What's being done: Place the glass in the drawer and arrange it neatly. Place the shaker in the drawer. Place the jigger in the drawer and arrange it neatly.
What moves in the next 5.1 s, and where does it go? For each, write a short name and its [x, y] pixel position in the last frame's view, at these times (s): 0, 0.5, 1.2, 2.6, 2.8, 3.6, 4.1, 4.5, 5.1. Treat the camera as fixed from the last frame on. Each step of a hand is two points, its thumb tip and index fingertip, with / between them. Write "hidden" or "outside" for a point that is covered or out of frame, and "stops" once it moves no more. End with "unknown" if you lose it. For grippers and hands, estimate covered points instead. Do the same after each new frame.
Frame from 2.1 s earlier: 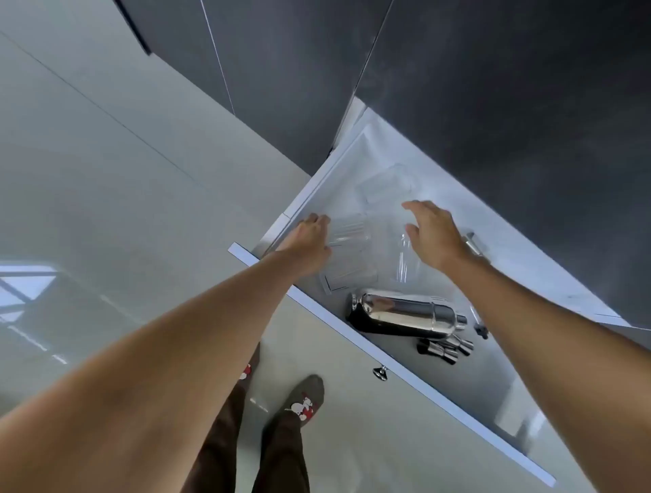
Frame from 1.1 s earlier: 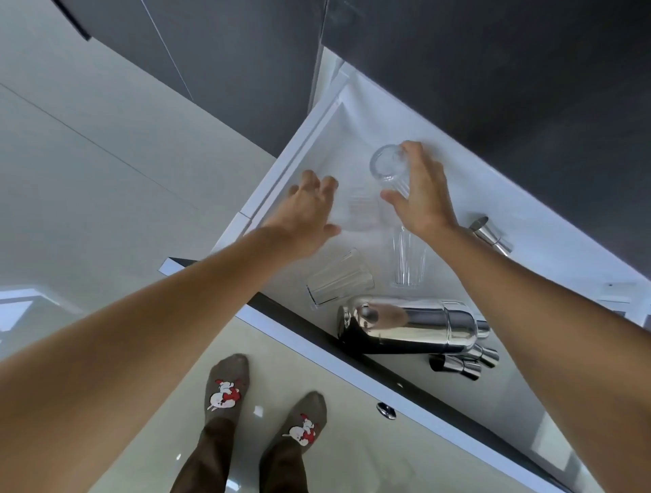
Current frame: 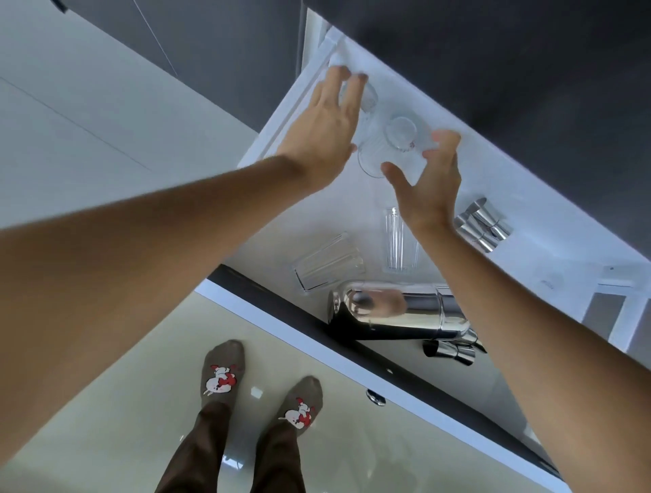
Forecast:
clear ribbed glass: [329, 263] [335, 261] [323, 167] [329, 155] stops
clear ribbed glass: [400, 238] [401, 232] [389, 198] [370, 182] stops
steel cocktail shaker: [401, 311] [401, 311] [401, 311] [394, 267] [366, 272] [337, 283] stops
steel jigger: [489, 219] [489, 219] [489, 219] [489, 219] [489, 219] [489, 219] [489, 219] [486, 226] [469, 201]
steel jigger: [475, 233] [475, 233] [475, 233] [475, 233] [475, 233] [475, 233] [486, 240] [446, 247] [443, 182]
left hand: [350, 144]/[360, 74] [321, 294]/[319, 244] [320, 181]/[321, 145] [346, 271]/[365, 231] [307, 265]/[317, 243] [342, 237]/[341, 231] [460, 243]/[486, 228] [442, 246]/[446, 229] [441, 200]/[441, 186]
right hand: [381, 157]/[428, 140] [380, 250]/[423, 229] [378, 212]/[400, 176] [413, 272]/[437, 240] [387, 287]/[403, 261] [400, 268]/[400, 263] [520, 242]/[509, 231] [493, 245]/[500, 236] [472, 202]/[479, 193]

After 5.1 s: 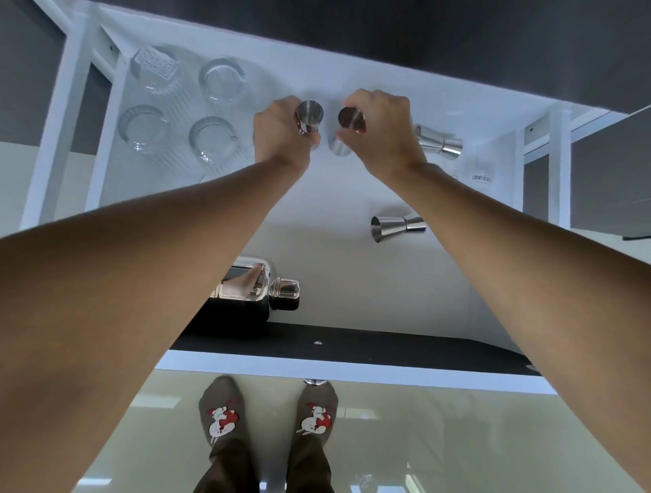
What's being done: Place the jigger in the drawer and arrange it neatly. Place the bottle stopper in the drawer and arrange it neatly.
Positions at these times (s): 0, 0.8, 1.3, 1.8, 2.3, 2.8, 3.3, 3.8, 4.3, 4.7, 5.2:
steel jigger: [438, 142] [430, 160] [415, 165] [344, 169] stops
steel jigger: [398, 226] [399, 176] [362, 177] [300, 162] [309, 161] stops
clear bottle stopper with black tip: [453, 213] [453, 213] [453, 213] [453, 213] [453, 213] [453, 213] [431, 225] [421, 173] [420, 161] [465, 131] [465, 131]
clear bottle stopper with black tip: [481, 180] [481, 180] [481, 180] [481, 180] [481, 180] [485, 205] [493, 195] [504, 189] [483, 171] [577, 127] [577, 127]
white drawer with dark front: [310, 219] [310, 219] [310, 219] [310, 219] [310, 219] [310, 219] [310, 219] [310, 219] [310, 219] [310, 219] [331, 221]
left hand: [314, 139]/[308, 125] [385, 176]/[384, 159] [358, 189]/[352, 176] [310, 178]/[304, 165] [320, 198]/[311, 150] [432, 211]/[464, 187] [408, 225]/[414, 206] [402, 194]/[404, 177] [398, 175]/[391, 152] [392, 237]/[370, 186] [253, 356]/[154, 290]
right hand: [342, 126]/[348, 114] [441, 170]/[434, 156] [416, 168]/[422, 152] [344, 178]/[347, 157] [433, 188]/[420, 154] [494, 206]/[478, 170] [472, 205]/[460, 196] [469, 194]/[461, 175] [436, 175]/[439, 157] [445, 241]/[455, 216] [426, 387]/[455, 337]

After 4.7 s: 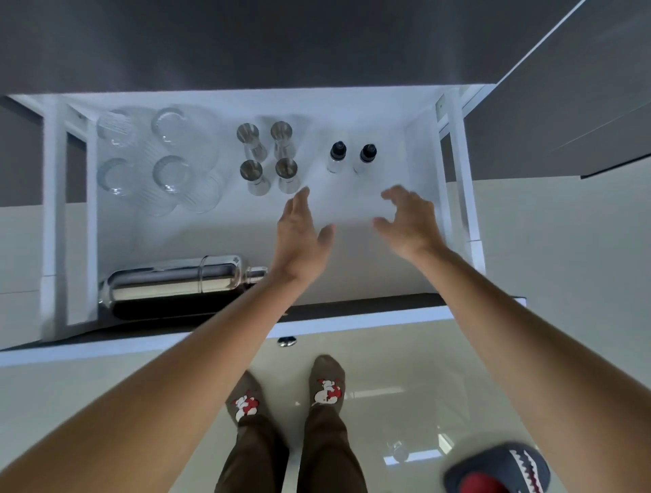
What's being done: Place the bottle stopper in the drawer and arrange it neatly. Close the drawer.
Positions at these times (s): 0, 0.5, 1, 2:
white drawer with dark front: [273, 219] [277, 218] [269, 185] [264, 120]
left hand: [329, 220]/[305, 183] [223, 327]/[148, 296] [222, 281]/[114, 276] [204, 129]/[85, 138]
right hand: [376, 215]/[384, 192] [347, 323]/[387, 289] [343, 278]/[433, 259] [333, 132]/[426, 132]

